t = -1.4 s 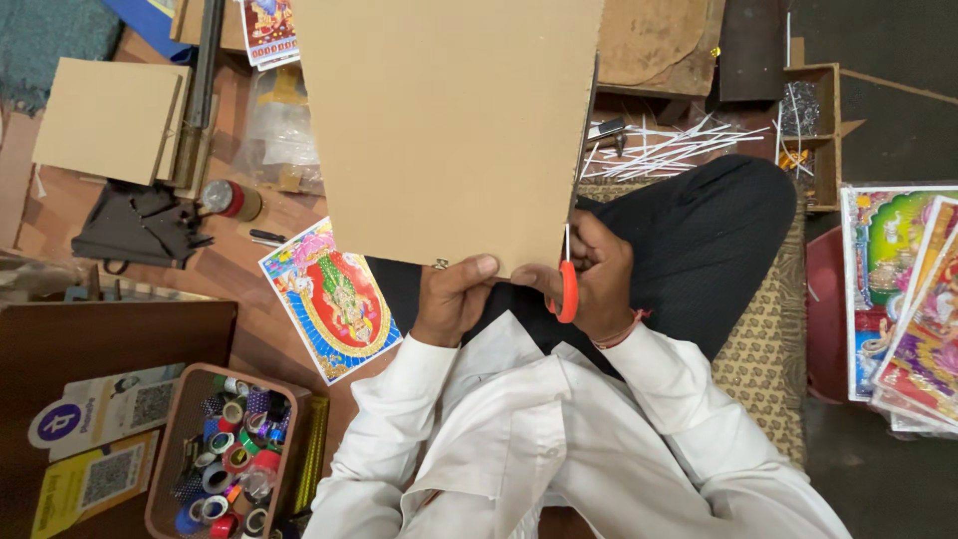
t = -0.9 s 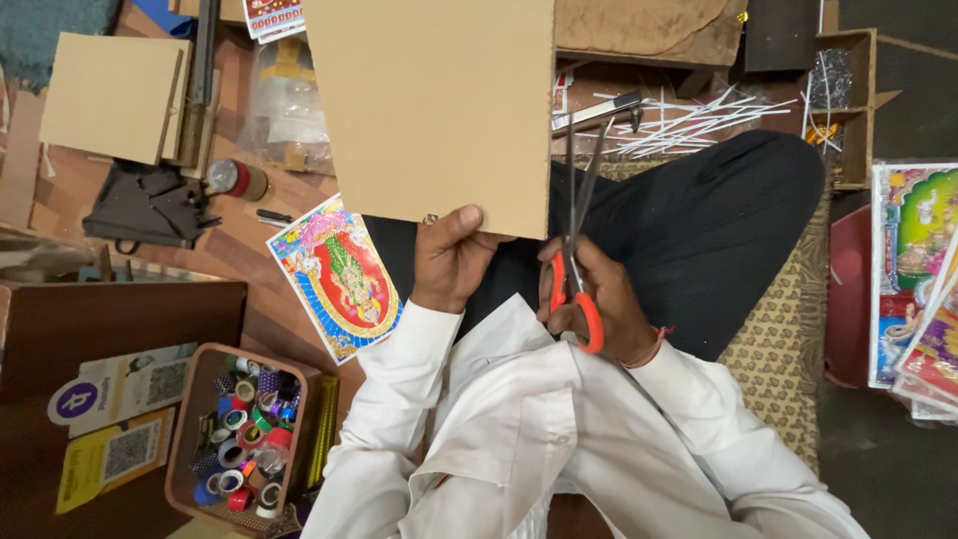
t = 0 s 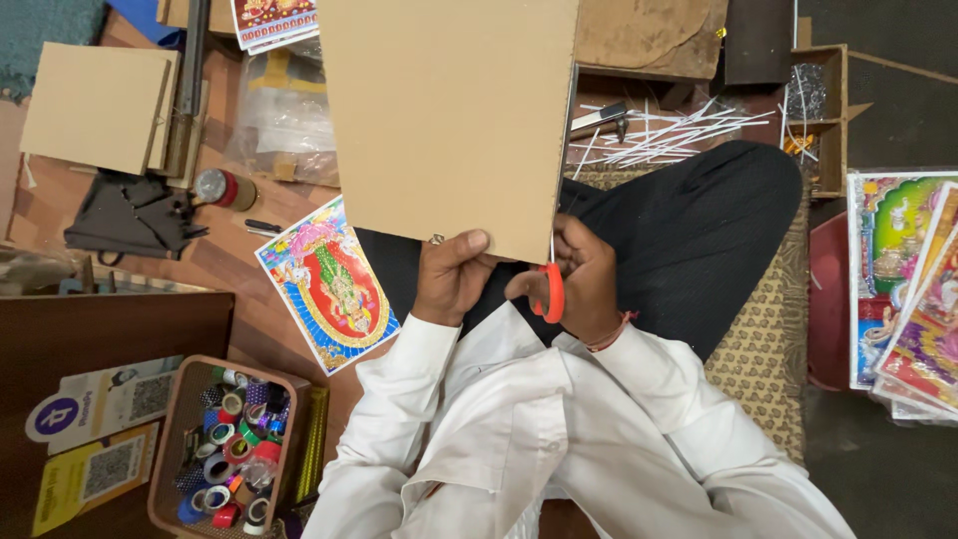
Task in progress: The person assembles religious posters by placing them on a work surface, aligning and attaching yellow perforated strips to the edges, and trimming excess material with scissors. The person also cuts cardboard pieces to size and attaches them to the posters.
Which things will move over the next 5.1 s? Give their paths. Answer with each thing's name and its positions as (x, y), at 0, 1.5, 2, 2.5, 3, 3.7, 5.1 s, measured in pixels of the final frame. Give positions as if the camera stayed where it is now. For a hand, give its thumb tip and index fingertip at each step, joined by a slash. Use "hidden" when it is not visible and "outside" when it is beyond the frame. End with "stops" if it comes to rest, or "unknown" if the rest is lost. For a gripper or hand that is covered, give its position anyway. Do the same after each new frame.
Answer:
cardboard-backed deity poster: (449, 112) (480, 123) (479, 141) (474, 144) (479, 169) (467, 177) (502, 92)
orange-handled scissors: (554, 255) (586, 228) (585, 214) (589, 210) (588, 208) (613, 185) (540, 235)
left hand: (478, 236)/(488, 198) (484, 277)/(489, 233) (480, 279)/(489, 226) (473, 285)/(481, 232) (472, 293)/(480, 241) (465, 280)/(472, 236) (475, 233)/(487, 216)
right hand: (511, 278)/(526, 228) (534, 225)/(560, 189) (545, 224)/(565, 193) (550, 215)/(567, 192) (550, 211)/(564, 199) (566, 206)/(581, 200) (605, 96)/(594, 67)

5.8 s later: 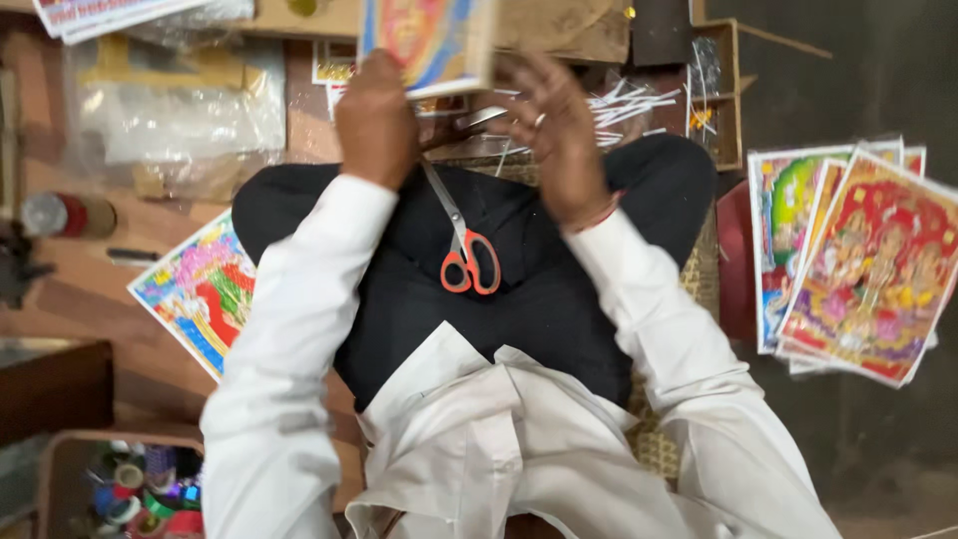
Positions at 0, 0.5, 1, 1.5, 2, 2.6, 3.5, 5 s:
cardboard-backed deity poster: (427, 37) (498, 43) (486, 48) (487, 52) (482, 59) (485, 57) (485, 50) (572, 37)
left hand: (393, 94)/(395, 70) (429, 120)/(412, 86) (421, 88)/(401, 75) (410, 89)/(404, 79) (409, 94)/(402, 85) (412, 89)/(404, 74) (442, 75)/(447, 80) (589, 96)/(603, 95)
right hand: (551, 97)/(526, 55) (571, 111)/(562, 88) (535, 104)/(551, 63) (536, 103)/(548, 66) (528, 105)/(535, 71) (489, 97)/(481, 84) (490, 96)/(484, 79) (646, 23)/(626, 34)

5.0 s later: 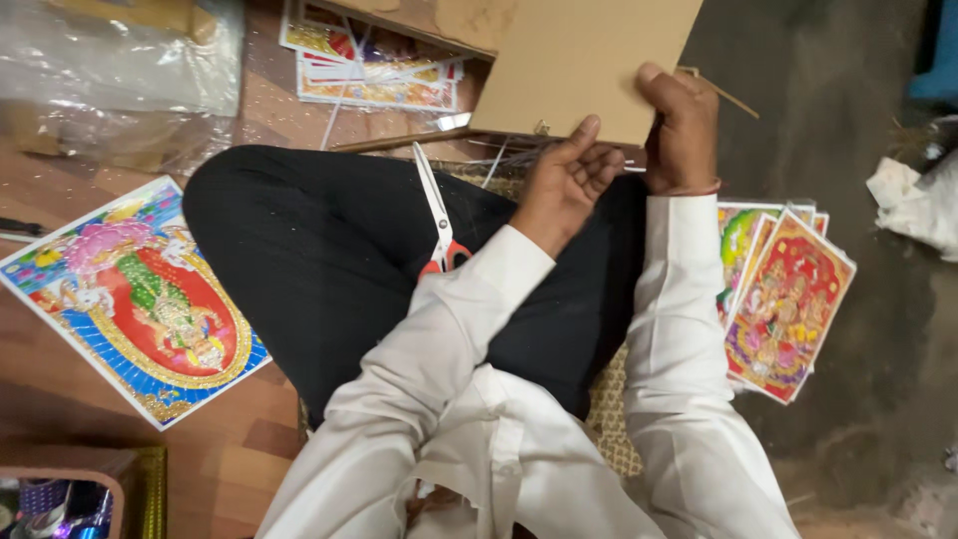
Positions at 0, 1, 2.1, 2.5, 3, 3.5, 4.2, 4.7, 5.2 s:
cardboard-backed deity poster: (584, 63) (439, 58) (320, 77) (337, 68) (382, 71) (375, 69) (371, 68) (387, 77) (371, 69)
orange-handled scissors: (443, 237) (440, 255) (506, 257) (490, 259) (501, 245) (503, 243) (477, 254) (485, 248) (472, 261)
left hand: (588, 125)/(598, 125) (484, 134)/(494, 105) (427, 171)/(431, 142) (428, 172)/(428, 144) (440, 210)/(446, 186) (424, 199)/(429, 173) (425, 194)/(428, 170) (430, 212)/(433, 184) (403, 186)/(411, 152)
right hand: (663, 70)/(639, 75) (431, 276)/(449, 260) (521, 327)/(467, 242) (465, 319)/(468, 246) (479, 304)/(477, 211) (472, 312)/(470, 239) (437, 308)/(457, 261) (445, 282)/(462, 230) (442, 294)/(472, 250)

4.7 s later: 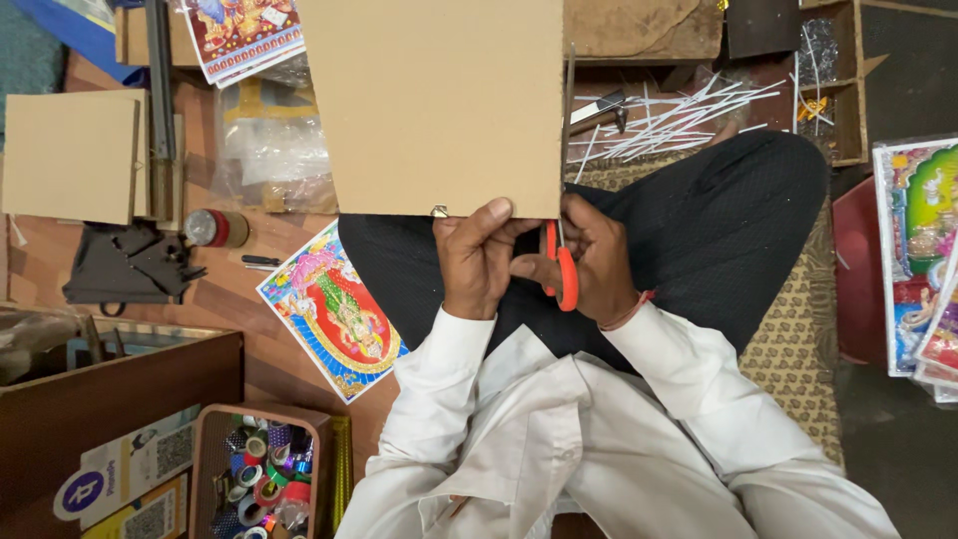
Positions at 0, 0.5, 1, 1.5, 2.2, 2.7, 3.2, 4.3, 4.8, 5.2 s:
cardboard-backed deity poster: (437, 99) (430, 97) (454, 32) (558, 61) (546, 49) (539, 53) stops
orange-handled scissors: (563, 232) (571, 253) (557, 245) stops
yellow dotted tape roll: hidden hidden (389, 35) hidden hidden hidden hidden (518, 101) (528, 114) (532, 118)
left hand: (500, 204)/(501, 179) (477, 186)/(483, 157) (430, 82)/(422, 45) (497, 119)/(488, 84) (491, 100)/(475, 82) unknown
right hand: (515, 262)/(532, 216) (537, 284)/(566, 241) (597, 180)/(575, 141) (642, 100)/(638, 81) (605, 81)/(618, 46) (547, 131)/(547, 77) (566, 133)/(569, 96) (555, 90)/(545, 99) (550, 110)/(547, 107) (555, 116)/(562, 118)

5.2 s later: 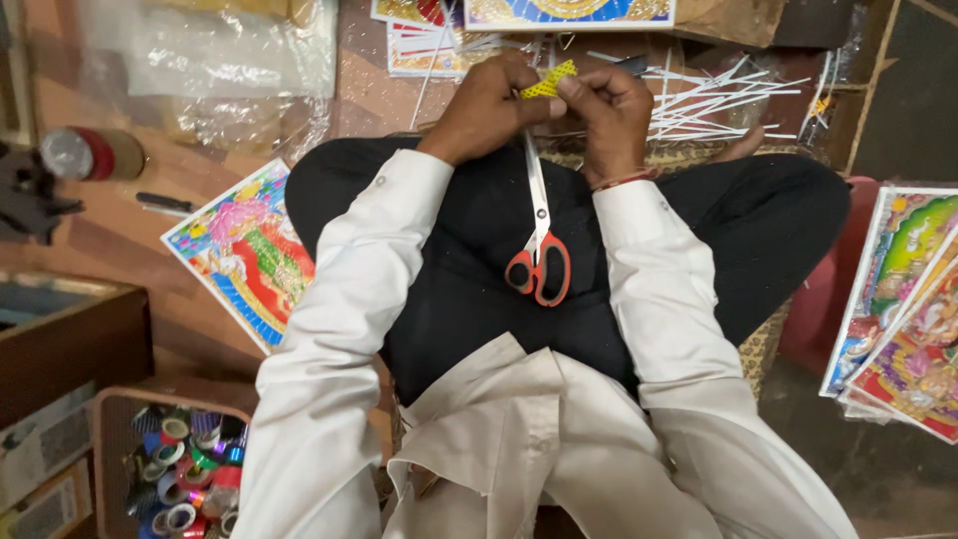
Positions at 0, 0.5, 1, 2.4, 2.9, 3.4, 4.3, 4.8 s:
orange-handled scissors: (540, 237) (540, 237) (540, 237) (540, 237) (540, 237) (540, 237) (541, 226) (549, 182)
yellow dotted tape roll: (542, 84) (424, 53) (437, 50) (448, 39) (452, 48) (454, 44) (503, 43) (488, 47)
left hand: (554, 112)/(531, 102) (471, 67)/(425, 76) (472, 46)/(458, 42) (477, 34)/(456, 27) (481, 37)/(466, 37) (484, 31)/(476, 26) (513, 32)/outside (505, 30)/outside
right hand: (567, 84)/(574, 86) (649, 57)/(649, 65) (667, 52)/(665, 60) (675, 42)/(686, 26) (685, 28)/(702, 11) (562, 118)/(616, 11) (525, 267)/(548, 250) (549, 209)/(530, 203)

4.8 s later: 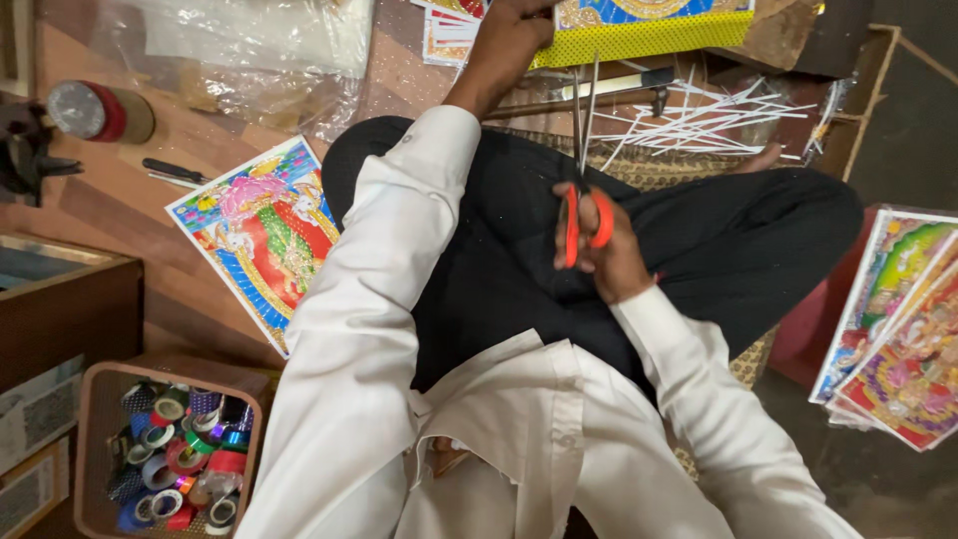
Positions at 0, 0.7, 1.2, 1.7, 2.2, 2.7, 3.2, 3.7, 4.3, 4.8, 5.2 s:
cardboard-backed deity poster: (653, 15) (653, 15) (653, 15) (653, 15) (810, 33) (728, 48) (533, 35) (544, 56) (534, 68) (500, 63) (472, 70)
orange-handled scissors: (582, 183) (567, 141) (566, 195) (566, 231) stops
yellow dotted tape roll: (530, 45) (533, 47) (527, 15) hidden hidden hidden hidden hidden hidden hidden hidden
left hand: (550, 29)/outside (546, 33)/(557, 22) (544, 9)/outside outside outside outside (441, 20)/outside (533, 7)/outside outside outside outside
right hand: (582, 209)/(558, 202) (560, 162)/(550, 146) (547, 219)/(559, 184) (600, 64)/(586, 58) (801, 24)/(794, 22) outside outside outside outside (582, 44)/(589, 17) (530, 48)/(530, 22)

